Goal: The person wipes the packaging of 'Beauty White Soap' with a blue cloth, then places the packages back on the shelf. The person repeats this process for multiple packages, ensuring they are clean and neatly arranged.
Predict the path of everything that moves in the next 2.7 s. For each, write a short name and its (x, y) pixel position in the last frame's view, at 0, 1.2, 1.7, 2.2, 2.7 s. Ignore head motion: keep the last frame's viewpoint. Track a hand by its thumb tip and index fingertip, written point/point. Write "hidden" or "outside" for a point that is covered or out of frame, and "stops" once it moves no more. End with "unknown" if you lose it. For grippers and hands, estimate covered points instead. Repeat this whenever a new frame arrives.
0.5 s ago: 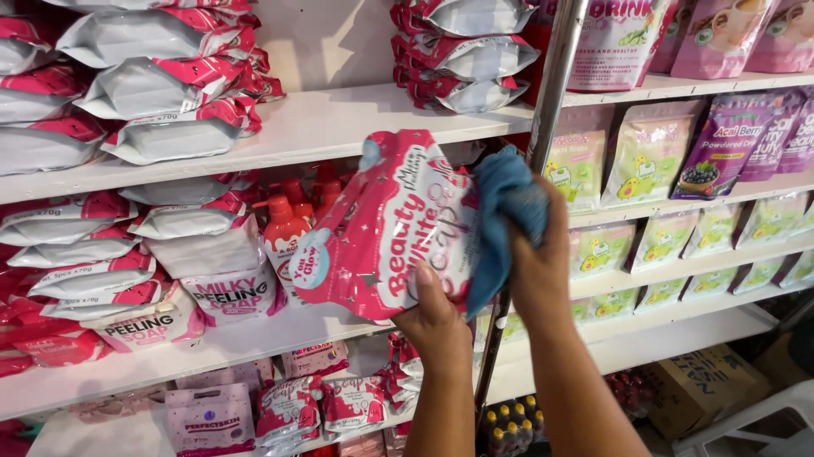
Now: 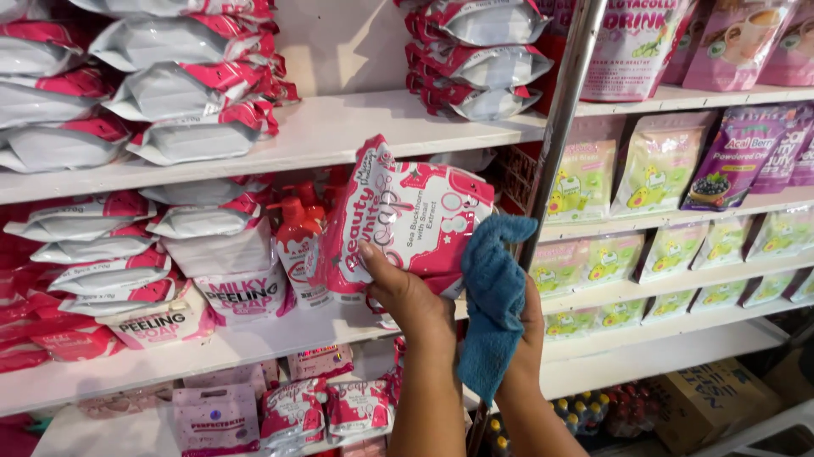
pink Beauty White soap pouch: (413, 228) (366, 189) (352, 171) (411, 154) (373, 137)
blue cloth: (492, 298) (478, 203) (487, 249) (336, 213) (339, 204)
left hand: (361, 244)/(387, 219) (359, 190)/(351, 169) (383, 202)/(359, 176) (404, 223)/(377, 188) (408, 233)/(378, 181)
right hand: (485, 302)/(507, 263) (466, 209)/(473, 184) (495, 238)/(497, 219) (356, 223)/(318, 162) (356, 215)/(341, 154)

